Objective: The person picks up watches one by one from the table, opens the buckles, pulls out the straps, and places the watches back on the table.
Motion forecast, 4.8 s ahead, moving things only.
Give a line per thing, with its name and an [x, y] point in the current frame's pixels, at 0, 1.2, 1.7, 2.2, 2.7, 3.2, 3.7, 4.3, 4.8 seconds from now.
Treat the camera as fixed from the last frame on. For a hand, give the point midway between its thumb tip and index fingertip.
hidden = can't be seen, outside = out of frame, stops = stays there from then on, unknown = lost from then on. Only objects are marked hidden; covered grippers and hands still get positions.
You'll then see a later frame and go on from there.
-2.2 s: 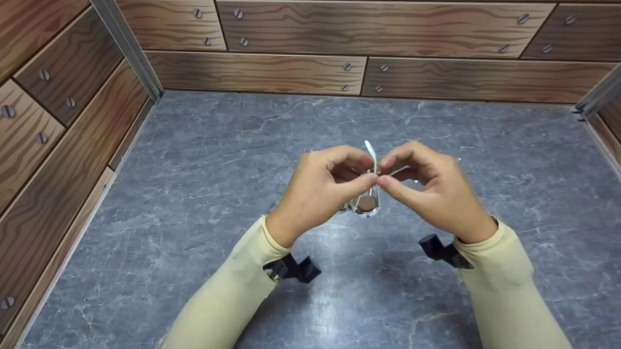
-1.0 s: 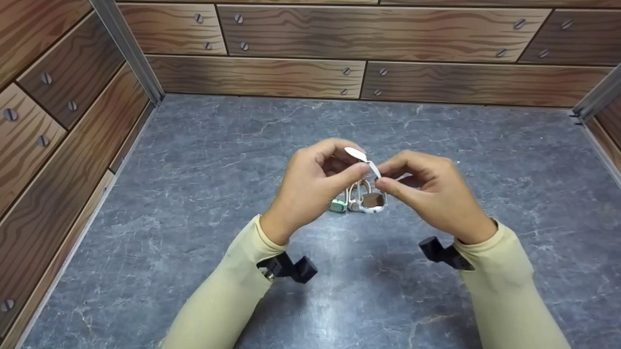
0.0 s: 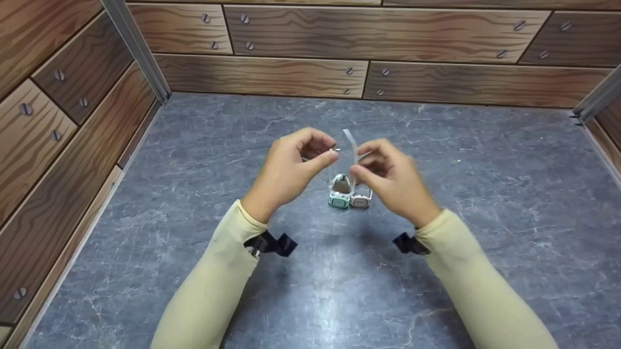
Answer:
white watch: [343, 178] [307, 192] [301, 172] stops
mint green watch: [339, 200] [339, 200] [339, 200] [344, 192] [376, 166] [383, 172] [379, 175] [381, 178] [378, 185]
left hand: [344, 156] [311, 179] [332, 166] [347, 189] [376, 166] [397, 184] [391, 187] [383, 191] [385, 192]
right hand: [359, 170] [366, 169] [398, 169] [393, 173] [399, 158] [394, 180] [392, 185] [389, 191] [387, 188]

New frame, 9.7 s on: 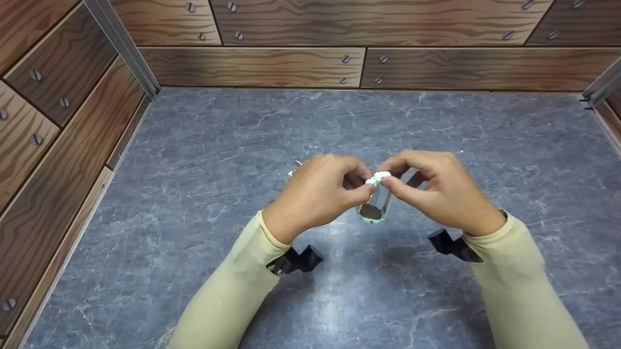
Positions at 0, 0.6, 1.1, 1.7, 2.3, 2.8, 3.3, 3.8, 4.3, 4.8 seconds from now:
mint green watch: [374, 203] [375, 204] [376, 205] [378, 203] [378, 202] [377, 201] [373, 205] [366, 210] stops
left hand: [379, 191] [382, 194] [380, 199] [379, 206] [382, 204] [385, 192] [381, 194] [379, 198] [379, 197] [383, 195]
right hand: [386, 184] [396, 189] [398, 188] [397, 186] [393, 185] [392, 184] [394, 184] [393, 195] stops

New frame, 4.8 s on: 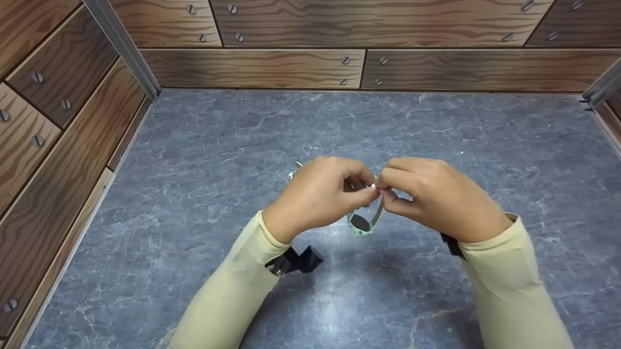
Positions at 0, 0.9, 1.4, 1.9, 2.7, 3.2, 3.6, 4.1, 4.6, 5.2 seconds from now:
mint green watch: [363, 214] [370, 218] [366, 213] [368, 210] [363, 205] [364, 207] [366, 207] [368, 204] [368, 199] [370, 196]
left hand: [383, 196] [383, 196] [383, 199] [384, 194] [381, 190] [380, 192] [380, 189] [380, 184] [384, 181] [383, 178]
right hand: [395, 197] [394, 193] [382, 199] [385, 193] [377, 188] [381, 188] [381, 183] [382, 171] [382, 176] [388, 169]

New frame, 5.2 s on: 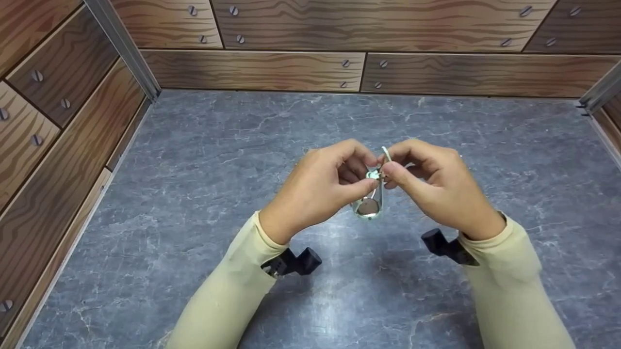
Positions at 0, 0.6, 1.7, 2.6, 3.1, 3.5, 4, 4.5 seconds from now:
mint green watch: [370, 199] [368, 197] [368, 202] [360, 205] [359, 208] [358, 209] [365, 206] [373, 198]

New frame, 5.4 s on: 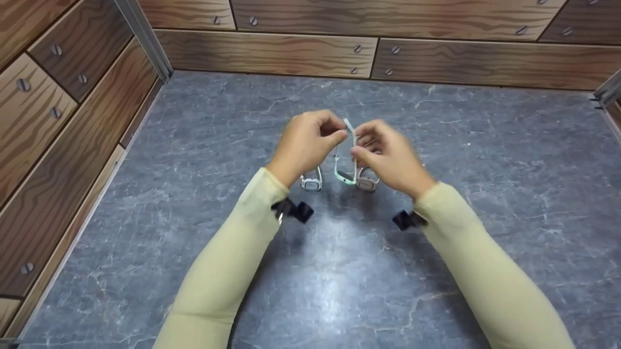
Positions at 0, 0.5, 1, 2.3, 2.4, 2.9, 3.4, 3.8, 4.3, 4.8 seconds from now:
mint green watch: [345, 167] [336, 177] [329, 172] stops
pale pink watch: [367, 180] [367, 180] [367, 180] [367, 180] [367, 180] [369, 178] [368, 176] [367, 159] stops
left hand: [354, 139] [342, 160] [340, 136] [325, 128] [326, 128] [331, 134] [335, 139] [344, 144] [380, 161] [378, 162]
right hand: [360, 150] [346, 160] [394, 138] [411, 136] [409, 140] [385, 166] [382, 166] [385, 151] [384, 159] [381, 163]

